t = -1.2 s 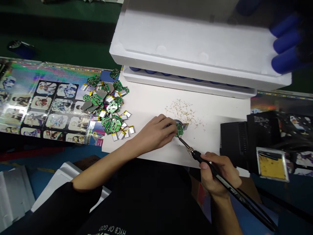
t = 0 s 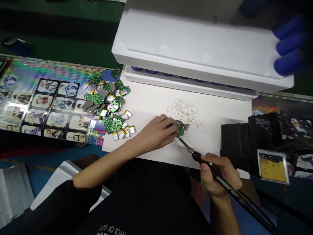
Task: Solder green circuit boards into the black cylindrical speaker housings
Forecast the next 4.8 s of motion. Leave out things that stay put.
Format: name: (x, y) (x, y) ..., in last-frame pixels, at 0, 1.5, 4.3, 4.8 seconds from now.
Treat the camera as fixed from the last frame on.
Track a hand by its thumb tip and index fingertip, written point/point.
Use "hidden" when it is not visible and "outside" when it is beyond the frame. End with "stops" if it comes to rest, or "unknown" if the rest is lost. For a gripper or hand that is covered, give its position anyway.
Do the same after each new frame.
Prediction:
black soldering iron: (208, 166) (221, 145) hidden hidden
left hand: (176, 133)/(176, 134) (169, 141)/(164, 137) unknown
right hand: (201, 160)/(202, 157) (216, 146)/(222, 140) unknown

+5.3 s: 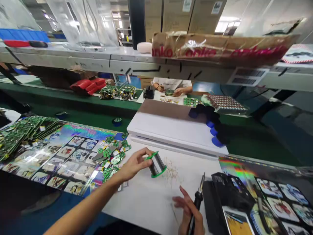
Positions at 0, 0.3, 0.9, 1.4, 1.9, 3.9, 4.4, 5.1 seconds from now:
black soldering iron: (197, 204) (197, 201) (212, 212) (231, 212) (244, 223) hidden hidden (202, 198)
green solder wire spool: (156, 164) (163, 182) (150, 167) (147, 178) (150, 182) stops
length of solder wire: hidden hidden (170, 189) (175, 182) (180, 187) hidden (172, 182) (130, 168)
left hand: (153, 160)/(150, 159) (156, 173)/(162, 174) (153, 173)/(149, 170) (143, 187)/(145, 179) (159, 178)/(160, 175) unknown
right hand: (180, 204)/(180, 197) (176, 196)/(184, 192) (184, 200)/(198, 202) (197, 193)/(216, 197) (204, 194)/(229, 203) unknown

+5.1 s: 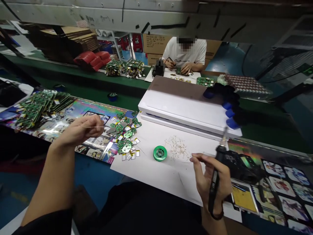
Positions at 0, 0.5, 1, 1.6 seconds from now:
black soldering iron: (217, 168) (204, 173) (169, 184) (168, 186)
length of solder wire: (147, 138) (115, 149) (114, 152) (116, 153)
left hand: (100, 119)/(97, 131) (45, 114)/(58, 136) (41, 115)/(51, 137) (47, 111)/(55, 135)
right hand: (193, 161)/(205, 157) (208, 179)/(207, 163) (165, 182)/(162, 174) (166, 185)/(162, 178)

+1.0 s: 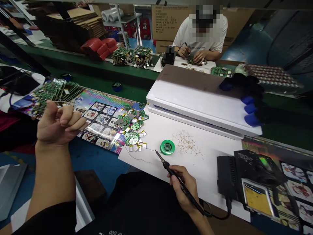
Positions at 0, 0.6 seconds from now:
left hand: (50, 102)/(61, 125) (56, 98)/(65, 123)

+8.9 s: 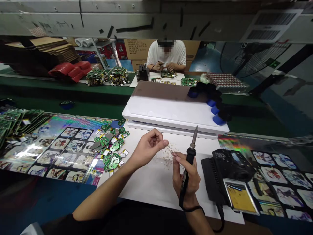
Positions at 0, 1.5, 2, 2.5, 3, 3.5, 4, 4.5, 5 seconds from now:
black soldering iron: (188, 164) (199, 165) (197, 166) (197, 167) (195, 166) (197, 164) (194, 168) (195, 176) (186, 160)
length of solder wire: (169, 148) (170, 154) (170, 161) (169, 161) (171, 160) (172, 156) (174, 153) (178, 147) (175, 146)
left hand: (170, 141)/(161, 143) (178, 152)/(176, 161) (171, 161)/(163, 167) (169, 158)/(161, 165) (173, 163)/(168, 164) (173, 157)/(167, 159) (173, 151)/(171, 147) (172, 146)/(176, 142) (171, 157)/(176, 146)
right hand: (174, 159)/(176, 158) (176, 160)/(188, 157) (177, 165)/(184, 160) (177, 167)/(183, 162) (174, 164)/(183, 159) (176, 159)/(187, 157) (178, 164)/(183, 160) (184, 174)/(185, 169) (178, 162)/(178, 152)

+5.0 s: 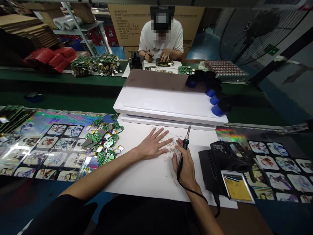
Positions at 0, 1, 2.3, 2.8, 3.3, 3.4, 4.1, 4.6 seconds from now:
black soldering iron: (183, 153) (183, 149) (193, 178) (192, 177) (185, 180) (182, 177) (186, 175) (193, 178)
length of solder wire: (172, 139) (173, 141) (164, 136) (164, 136) (164, 136) (164, 136) (164, 136) hidden
green circuit board with silver battery: (106, 157) (106, 157) (106, 157) (108, 161) (118, 155) (116, 154) (110, 163) hidden
left hand: (167, 151)/(173, 139) (169, 152)/(173, 137) (133, 135)/(133, 137) (114, 169)/(113, 157) (123, 156)/(125, 152) (124, 155)/(125, 152) (141, 134)/(143, 135) (217, 115)/(220, 108)
right hand: (175, 155)/(175, 146) (174, 151)/(176, 143) (193, 181)/(194, 173) (189, 178)/(191, 170) (178, 181)/(184, 175) (175, 179)/(182, 172) (177, 175)/(175, 171) (181, 174)/(183, 171)

